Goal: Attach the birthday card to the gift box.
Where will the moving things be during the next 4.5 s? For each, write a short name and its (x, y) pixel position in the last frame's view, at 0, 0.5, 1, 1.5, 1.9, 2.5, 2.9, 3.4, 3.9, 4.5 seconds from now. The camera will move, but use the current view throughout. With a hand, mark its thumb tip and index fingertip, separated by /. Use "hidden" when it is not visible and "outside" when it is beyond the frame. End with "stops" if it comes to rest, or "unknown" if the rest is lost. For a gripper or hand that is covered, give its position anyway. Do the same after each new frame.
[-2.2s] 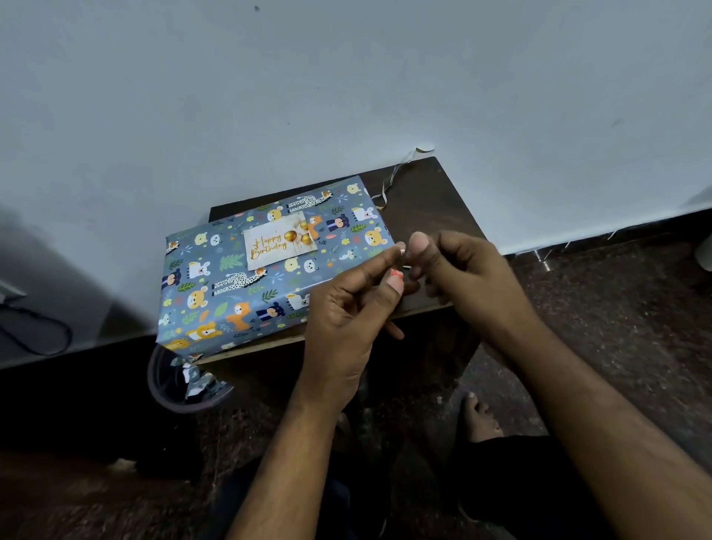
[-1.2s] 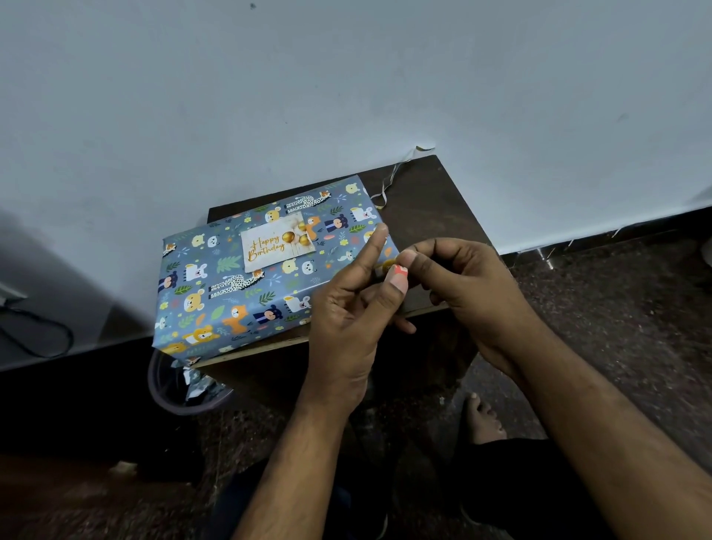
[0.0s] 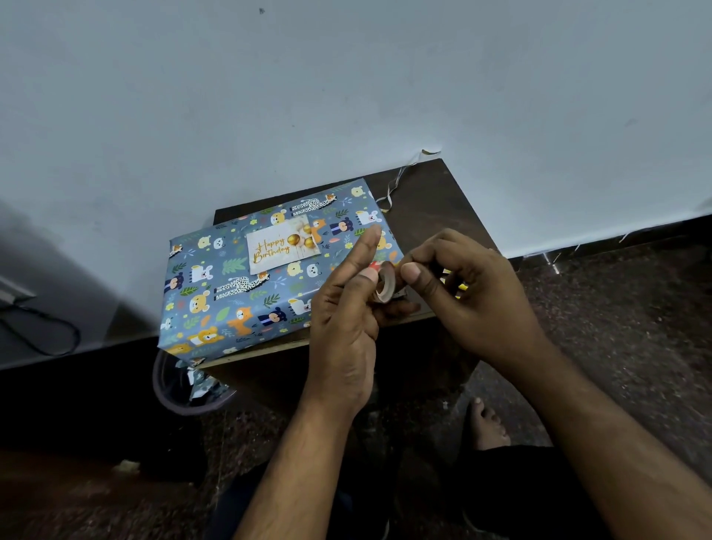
small tape roll: (385, 282) (411, 251) (443, 256) stops
left hand: (372, 273)/(377, 237) (366, 266)/(368, 230) (383, 269)/(394, 243) (369, 267)/(381, 240) (351, 259)/(379, 238) (280, 252)/(290, 241) (314, 268)/(275, 234) (312, 267)/(303, 248) (311, 267)/(311, 258) (313, 266)/(314, 258)
right hand: (404, 269)/(404, 276) (416, 273)/(416, 256) (438, 269)/(443, 254) (396, 242)/(390, 237) (394, 238)/(384, 241) (320, 223)/(319, 225) (325, 238)/(323, 236) (331, 252)/(323, 251) (338, 260)/(319, 260) (326, 257)/(325, 254)

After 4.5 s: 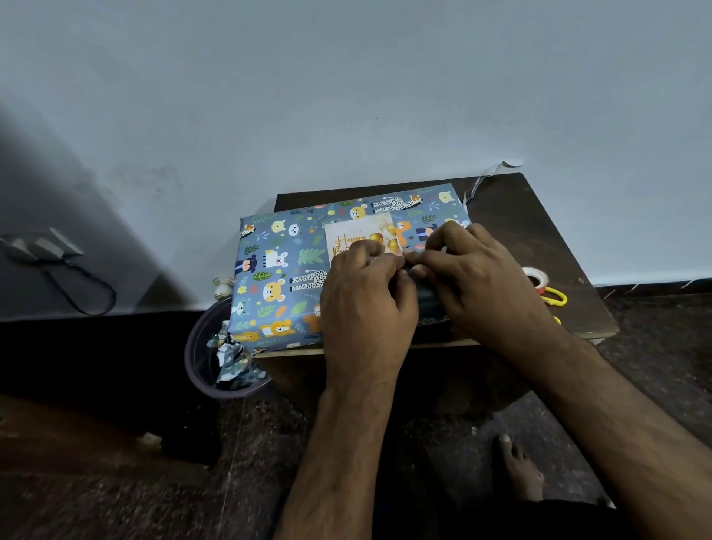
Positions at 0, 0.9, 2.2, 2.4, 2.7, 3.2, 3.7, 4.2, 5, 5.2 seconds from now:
blue wrapped gift box with birthday card: (339, 261) (362, 265) (368, 240) stops
thin white paper strip: (481, 180) (481, 180) (481, 180) (481, 180) (482, 181) (481, 186) (411, 184) (185, 266) (203, 297) (209, 303)
left hand: (400, 271)/(399, 261) (309, 266)/(283, 248) (349, 266)/(316, 244) (387, 257)/(345, 226) (442, 199)/(413, 172) (436, 205)/(420, 181) (466, 246)/(427, 200) (131, 296)/(125, 300) (163, 336)/(160, 319) (177, 333)/(176, 317)
right hand: (419, 263)/(410, 259) (458, 258)/(483, 242) (464, 239)/(470, 229) (479, 236)/(487, 220) (481, 199)/(487, 177) (497, 206)/(488, 209) (383, 172)/(360, 158) (154, 277)/(127, 277) (189, 301)/(184, 282) (192, 301)/(190, 284)

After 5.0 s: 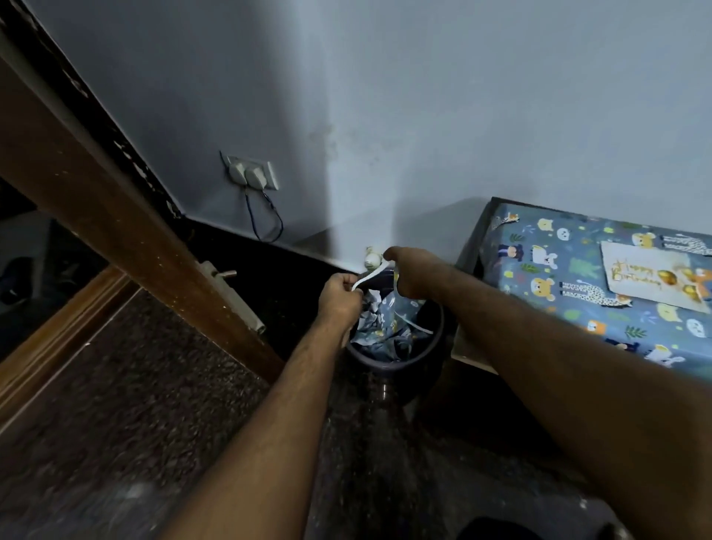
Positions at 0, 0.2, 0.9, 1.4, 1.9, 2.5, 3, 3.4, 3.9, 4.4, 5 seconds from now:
blue wrapped gift box with birthday card: (623, 284) (623, 284) (623, 284) (623, 284) (623, 284) (650, 304) (632, 285) (659, 278) outside outside outside
thin white paper strip: (378, 271) (377, 276) (405, 359) stops
dark wooden cabinet door: (575, 440) (575, 440) (575, 440) (575, 440) (575, 440) (575, 440) (575, 440) (575, 440) (575, 440) (575, 440) (584, 463)
left hand: (357, 299)/(360, 284) (363, 299)/(366, 285) (367, 284)/(376, 266) (495, 292)/(513, 251) (705, 376)/(701, 328) (629, 328)/(623, 305) (582, 296)/(531, 267) (615, 298)/(557, 257) (671, 310)/(599, 261) outside outside
right hand: (399, 280)/(390, 259) (396, 280)/(392, 262) (409, 277)/(407, 264) (574, 325)/(558, 284) outside outside outside outside outside outside outside

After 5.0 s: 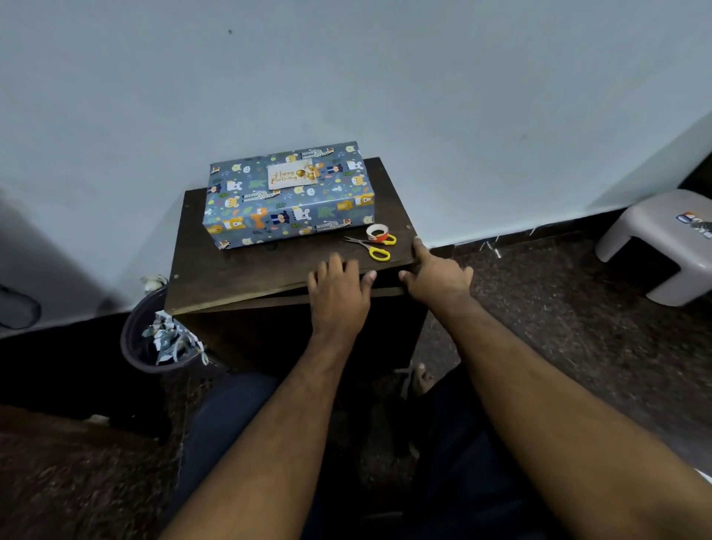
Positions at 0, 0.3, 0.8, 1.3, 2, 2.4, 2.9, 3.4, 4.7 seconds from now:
yellow-handled scissors: (374, 245) (374, 245) (374, 245) (374, 245) (374, 245) (372, 245) (370, 245) (370, 249) (374, 308)
small tape roll: (377, 232) (377, 232) (377, 232) (377, 232) (370, 229) (332, 243) (327, 257) (341, 271) (349, 309)
dark wooden cabinet door: (306, 332) (305, 350) (309, 381) (291, 403) stops
left hand: (369, 273)/(353, 271) (366, 310)/(348, 252) (348, 373)/(334, 274) (354, 305)/(326, 242) (357, 261)/(332, 227) (336, 247)/(341, 250) (315, 258)/(300, 247) (329, 275)/(322, 269) (343, 315)/(335, 311)
right hand: (400, 273)/(418, 235) (393, 313)/(413, 241) (359, 338)/(381, 252) (345, 297)/(373, 235) (368, 234)/(373, 232) (339, 253)/(335, 244) (364, 257)/(380, 235) (370, 244)/(371, 245) (374, 307)/(386, 307)

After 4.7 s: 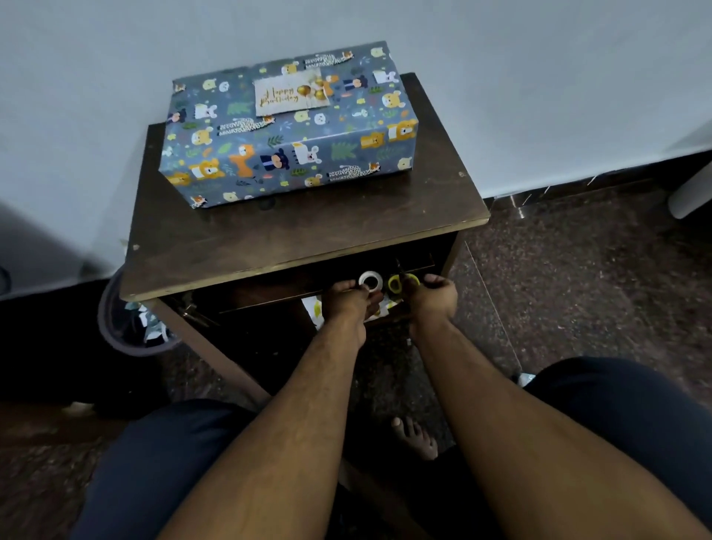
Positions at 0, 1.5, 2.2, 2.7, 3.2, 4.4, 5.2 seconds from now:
yellow-handled scissors: (402, 281) (393, 264) (389, 263) (389, 263) (389, 263) (389, 263) hidden
small tape roll: (370, 282) (380, 270) (410, 254) (410, 254) (410, 254) (410, 254) hidden
dark wooden cabinet door: (245, 384) (245, 384) (245, 384) (245, 384) (245, 384) (329, 347) (320, 315)
left hand: (363, 290)/(352, 283) (372, 277)/(361, 272) (394, 275)/(386, 272) (393, 277)/(387, 273) (359, 292)/(365, 282) (348, 349)/(333, 314) (343, 282)/(316, 246)
right hand: (403, 280)/(419, 280) (388, 269)/(388, 277) (417, 277)/(423, 274) (408, 276)/(412, 269) (390, 293)/(385, 289) (408, 317)/(412, 303) (380, 271)/(390, 258)

